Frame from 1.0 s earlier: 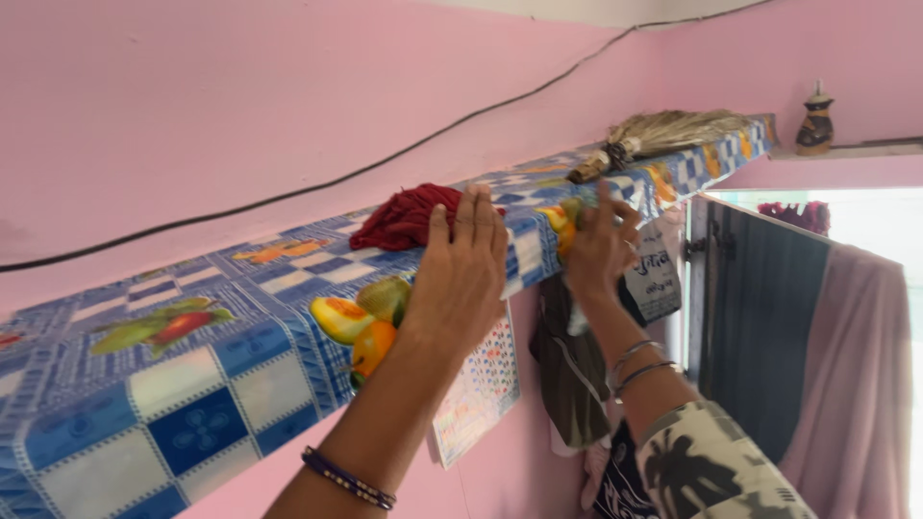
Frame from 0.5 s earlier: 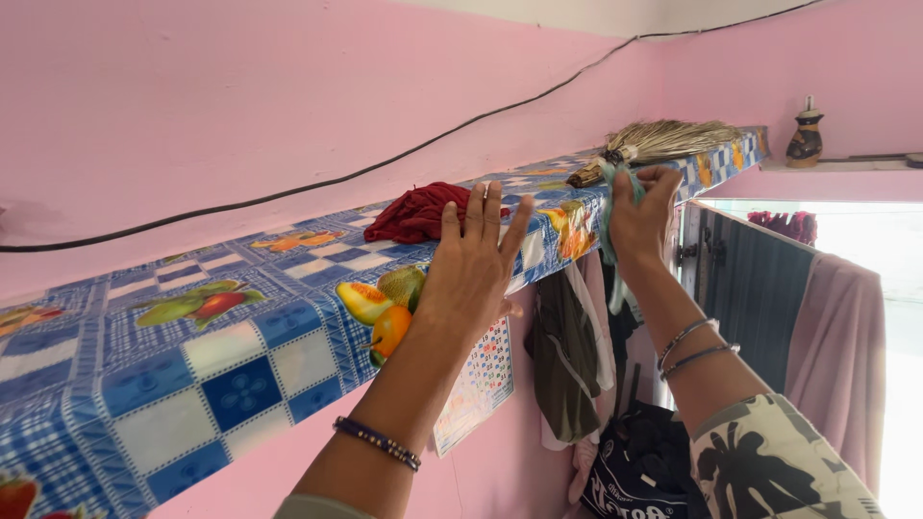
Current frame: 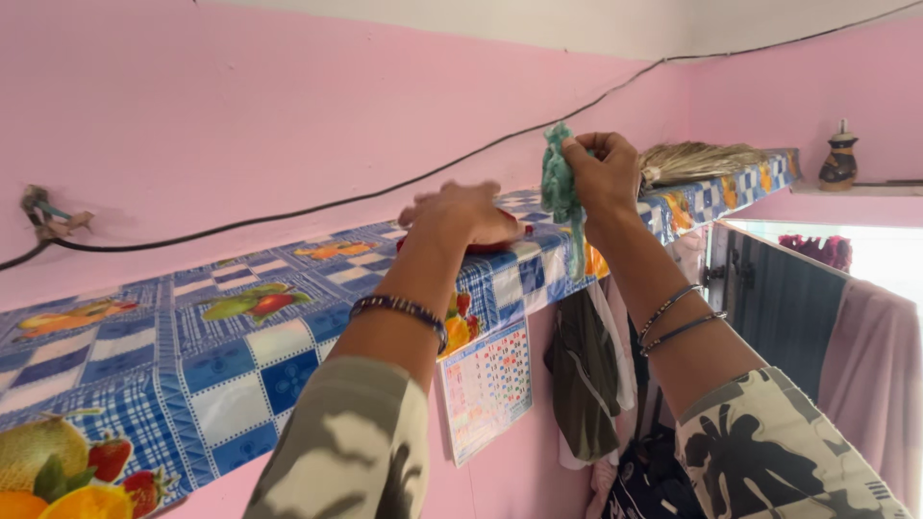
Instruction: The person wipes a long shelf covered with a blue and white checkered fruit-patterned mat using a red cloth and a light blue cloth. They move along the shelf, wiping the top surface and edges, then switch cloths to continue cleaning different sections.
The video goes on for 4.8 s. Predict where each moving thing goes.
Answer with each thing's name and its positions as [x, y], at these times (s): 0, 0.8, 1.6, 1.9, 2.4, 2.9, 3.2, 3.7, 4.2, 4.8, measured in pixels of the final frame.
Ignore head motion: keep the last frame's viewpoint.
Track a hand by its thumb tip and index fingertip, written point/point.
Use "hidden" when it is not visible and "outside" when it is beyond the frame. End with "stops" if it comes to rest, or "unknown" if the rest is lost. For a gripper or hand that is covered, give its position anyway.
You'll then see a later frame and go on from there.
red cloth: [490, 242] [382, 98] [386, 184] [455, 120] [465, 223] [417, 222] [321, 242] [436, 187] [470, 212] [424, 234]
light blue-green cloth: [558, 180] [430, 200] [531, 184] [523, 159] [410, 191] [279, 288] [272, 291] [264, 300] stops
left hand: [515, 233]/[490, 201] [388, 99]/[348, 72] [388, 170]/[358, 146] [458, 130]/[419, 96] [412, 146]/[397, 112] [281, 277]/[278, 261] [280, 275]/[281, 255] [270, 284]/[270, 266] stops
right hand: [564, 141]/[573, 146] [431, 173]/[429, 165] [537, 183]/[537, 169] [531, 144]/[541, 135] [471, 108]/[455, 126] [404, 219]/[414, 203] [294, 238]/[276, 226] [440, 203]/[443, 190] [478, 213]/[482, 197] [452, 238]/[451, 218]

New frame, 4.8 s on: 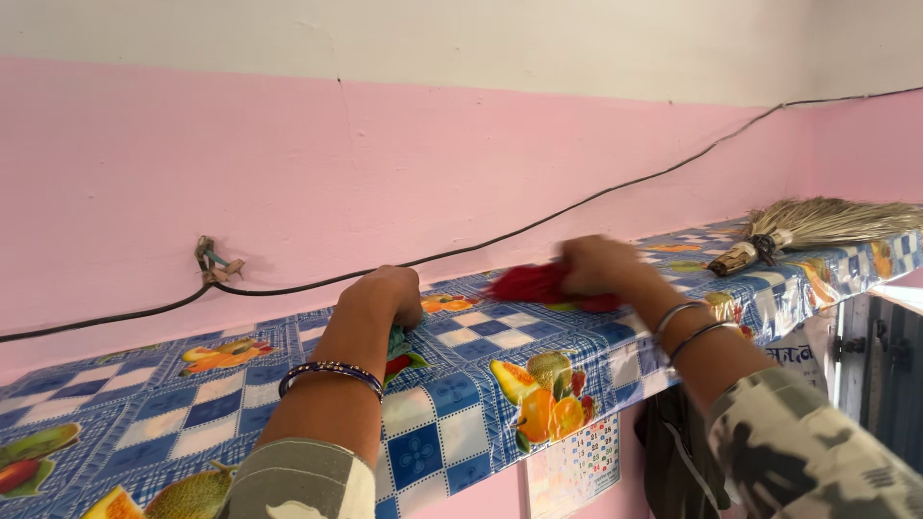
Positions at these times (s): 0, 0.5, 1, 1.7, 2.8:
red cloth: [541, 284] [600, 267] [606, 262] [663, 275] hidden
light blue-green cloth: [397, 339] [397, 326] [509, 286] [549, 289] hidden
left hand: [403, 323]/[403, 307] [408, 305]/[415, 289] [521, 252]/[512, 243] [631, 299]/[629, 264] outside
right hand: [568, 290]/[566, 269] [615, 247]/[619, 218] [646, 271]/[631, 247] [734, 316]/[706, 273] outside

